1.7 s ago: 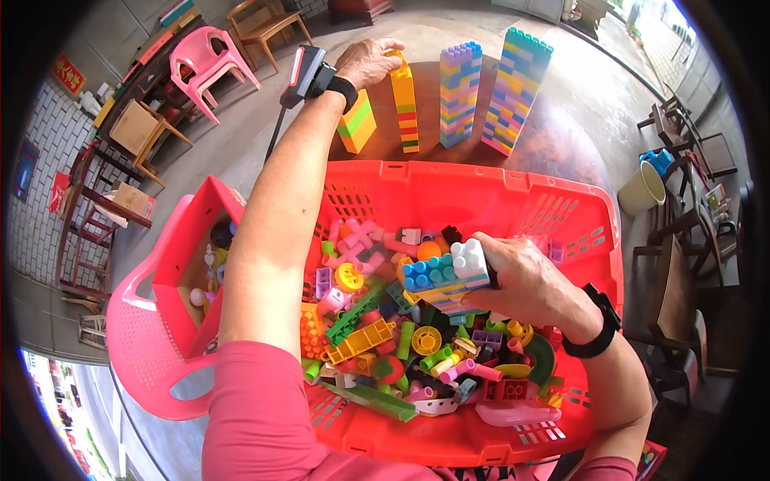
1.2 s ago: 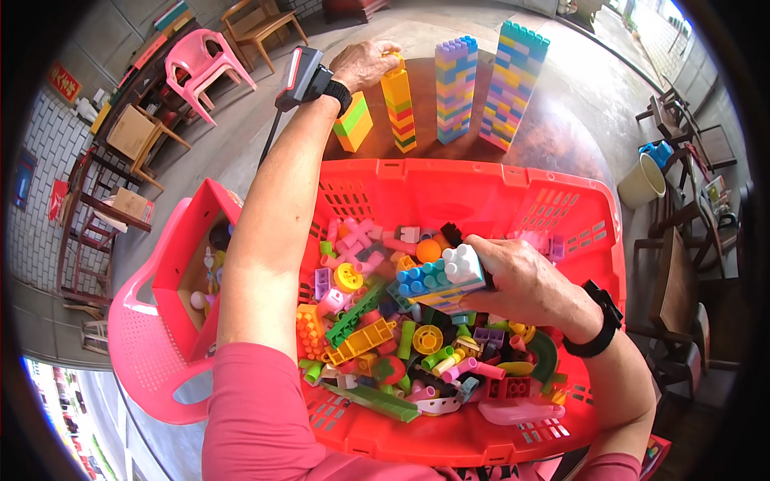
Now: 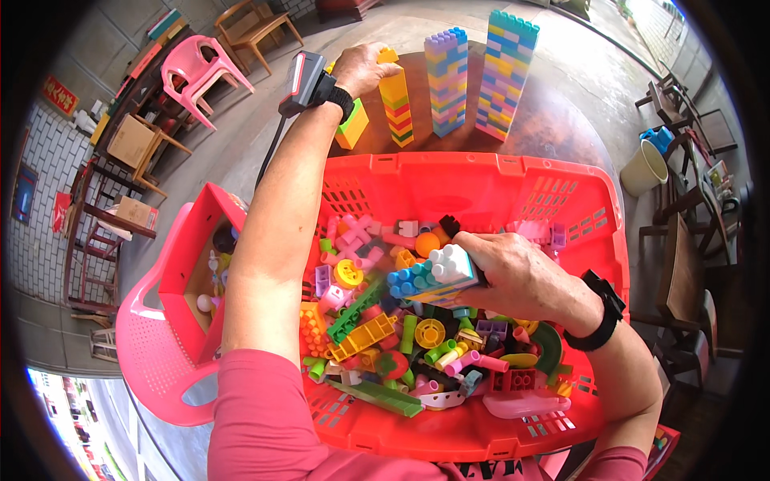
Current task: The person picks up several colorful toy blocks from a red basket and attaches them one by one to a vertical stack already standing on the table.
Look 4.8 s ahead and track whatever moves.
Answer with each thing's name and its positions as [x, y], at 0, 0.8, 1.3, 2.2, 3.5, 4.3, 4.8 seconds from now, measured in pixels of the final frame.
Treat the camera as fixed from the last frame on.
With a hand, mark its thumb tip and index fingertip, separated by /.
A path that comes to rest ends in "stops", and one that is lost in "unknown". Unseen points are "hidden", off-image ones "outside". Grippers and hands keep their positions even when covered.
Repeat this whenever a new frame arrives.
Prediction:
multicolored block stack with teal wheeled base: [433, 279] [429, 281] [430, 275] [460, 244] [458, 248] [485, 224] [477, 234]
left hand: [401, 68]/[387, 54] [395, 78]/[377, 48] [389, 83]/[376, 53] [375, 114]/[370, 84] [320, 197]/[329, 203] [370, 229]/[371, 212] [385, 215]/[383, 210]
right hand: [458, 298]/[452, 253] [455, 297]/[459, 261] [458, 295]/[458, 258] [478, 255]/[466, 217] [473, 261]/[465, 220] [493, 235]/[482, 190] [487, 247]/[477, 202]

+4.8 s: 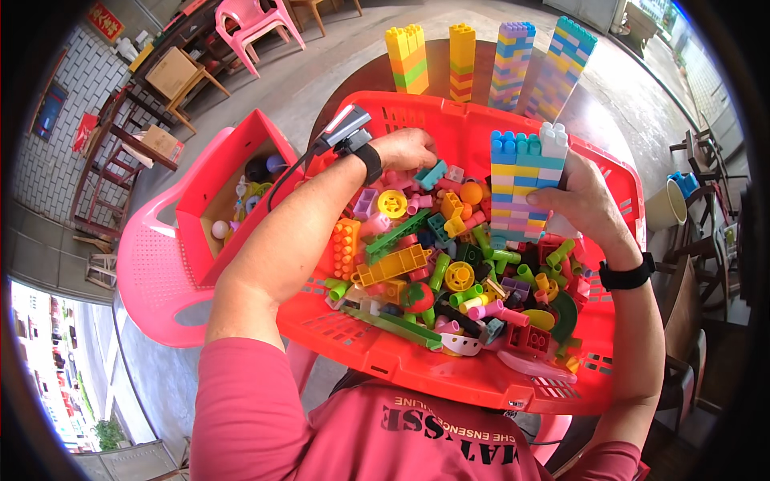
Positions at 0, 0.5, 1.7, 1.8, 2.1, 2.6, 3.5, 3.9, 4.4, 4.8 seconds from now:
multicolored block stack with teal wheeled base: [523, 185] [525, 183] [521, 180] [522, 179] [521, 182] [519, 188] [540, 166] stops
teal block: [431, 174] [461, 224] [451, 247] stops
small white block: hidden hidden hidden hidden [471, 154] [477, 157] [461, 133] [457, 151] hidden hidden
small white block: hidden hidden hidden hidden [438, 159] [456, 162] [437, 138] [435, 158] hidden hidden
left hand: [432, 165]/[430, 163] [469, 218]/[462, 214] [445, 182]/[435, 171] [446, 178]/[435, 168] [460, 150]/[463, 156] [473, 140]/[487, 155] [453, 116]/[467, 121] [457, 128]/[469, 136] [455, 211]/[468, 201] [442, 174]/[452, 169]
right hand: [531, 197]/[527, 159] [533, 194]/[528, 157] [531, 194]/[525, 153] [532, 193]/[526, 151] [531, 195]/[525, 155] [529, 198]/[524, 162] [546, 175]/[545, 144] [543, 177]/[540, 143] [543, 175]/[543, 139] [543, 171]/[546, 128]

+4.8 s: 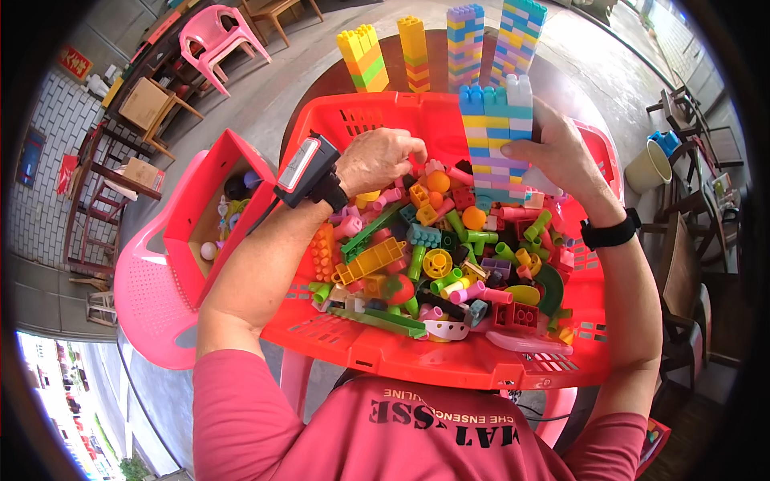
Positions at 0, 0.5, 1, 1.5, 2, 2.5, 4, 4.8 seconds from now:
multicolored block stack with teal wheeled base: [498, 143] [496, 143] [498, 145] [497, 147] [517, 115] [515, 118] [507, 128] [507, 131]
small white block: hidden hidden [409, 150] [399, 123] [380, 142] [417, 189] [445, 277] [445, 277]
small white block: hidden hidden hidden hidden hidden [432, 181] [486, 256] [486, 256]
small yellow block: hidden hidden [427, 159] [426, 126] [407, 107] [449, 174] [494, 282] [494, 282]
left hand: [407, 166]/[416, 159] [424, 211]/[432, 209] [422, 169]/[424, 148] [428, 132]/[423, 116] [399, 100]/[409, 106] [449, 163]/[463, 167] [404, 197]/[434, 179] [388, 205]/[390, 200]
right hand: [505, 147]/[502, 104] [503, 148]/[502, 106] [504, 148]/[503, 108] [507, 146]/[505, 106] [526, 112]/[532, 81] [522, 116]/[526, 82] [514, 131]/[517, 95] [513, 138]/[515, 100]

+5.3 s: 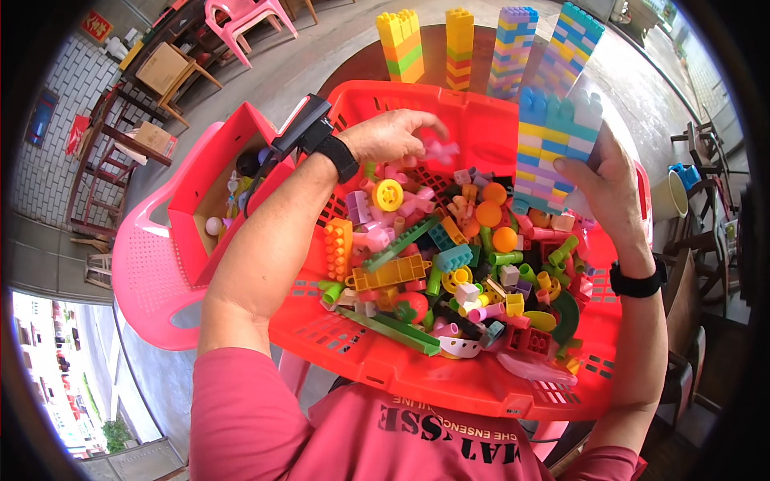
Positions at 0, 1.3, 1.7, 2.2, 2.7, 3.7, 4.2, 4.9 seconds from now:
pink cross-shaped piece: [440, 150] [469, 179] stops
small white block: hidden hidden hidden hidden hidden hidden [500, 189] [509, 273]
left hand: [418, 154]/[432, 148] [420, 171]/[424, 158] [394, 213]/[389, 202] [391, 180]/[392, 171] [393, 195]/[397, 187] [416, 204]/[407, 191] [496, 164]/[480, 189] [382, 185]/[385, 168]

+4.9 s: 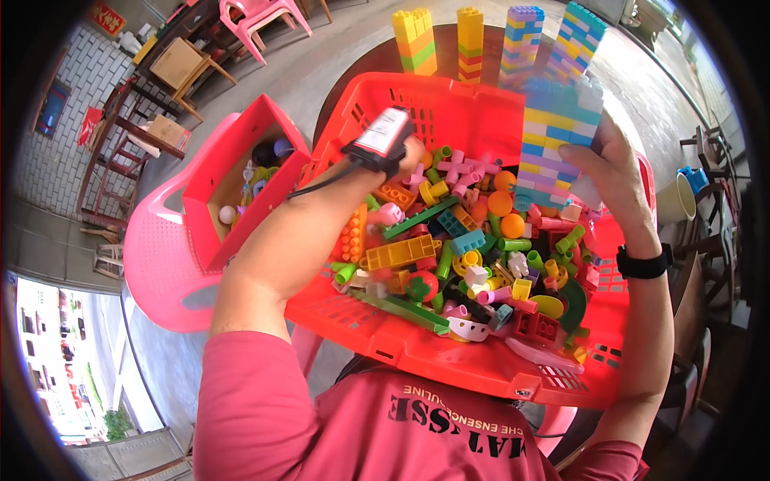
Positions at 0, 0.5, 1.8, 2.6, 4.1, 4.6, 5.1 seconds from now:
multicolored block stack with teal wheeled base: [557, 144] [549, 154] [543, 154] [531, 161] [510, 173] [501, 173] [501, 183]
lavender block: hidden [436, 139] [476, 107] [472, 72] [498, 109] [501, 118] [511, 132]
left hand: [396, 175]/[398, 159] [433, 143]/[418, 136] [470, 101]/[478, 99] [464, 78]/[468, 67] [501, 124]/[496, 97] [496, 137]/[502, 107] [487, 159]/[507, 128]
right hand: [565, 147]/[564, 105] [558, 159]/[556, 112] [551, 162]/[554, 127] [543, 168]/[541, 127] [520, 183]/[525, 148] [505, 189]/[512, 141] [502, 183]/[506, 150]

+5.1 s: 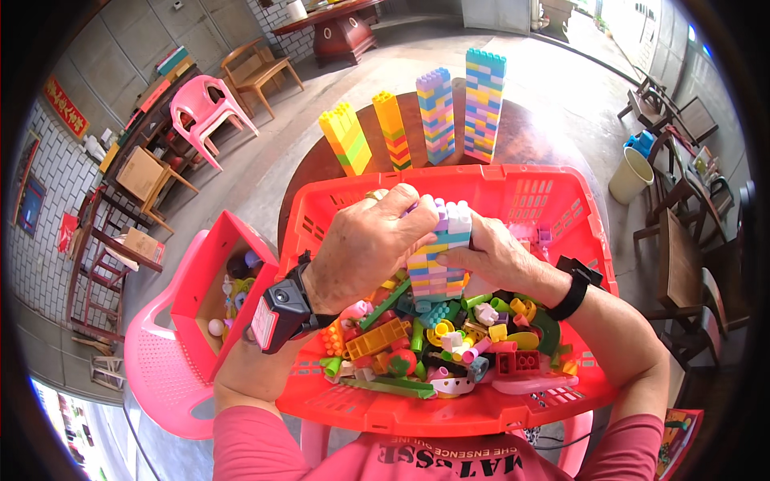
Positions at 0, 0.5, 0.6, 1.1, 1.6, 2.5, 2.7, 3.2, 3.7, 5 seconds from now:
multicolored block stack with teal wheeled base: [439, 257] [441, 259] [436, 260] [434, 258] [434, 257] [428, 260] [430, 258] [434, 257] [433, 257] [434, 288]
lavender block: [433, 214] [433, 219] [420, 220] [417, 213] [418, 213] [411, 222] [415, 219] [418, 226] [418, 222] hidden
left hand: [421, 242]/[428, 212] [427, 242]/[430, 213] [427, 241]/[430, 202] [428, 233]/[426, 195] [430, 230]/[427, 201] [423, 238]/[406, 225] [423, 239]/[404, 222] [417, 249]/[404, 216] [427, 247]/[401, 219] [468, 269]/[456, 206]
right hand: [442, 256]/[439, 224] [442, 259]/[442, 227] [442, 258]/[442, 226] [441, 256]/[439, 222] [440, 256]/[438, 218] [435, 262]/[436, 230] [435, 262]/[435, 229] [436, 261]/[436, 232] [437, 259]/[440, 229] [430, 296]/[427, 247]

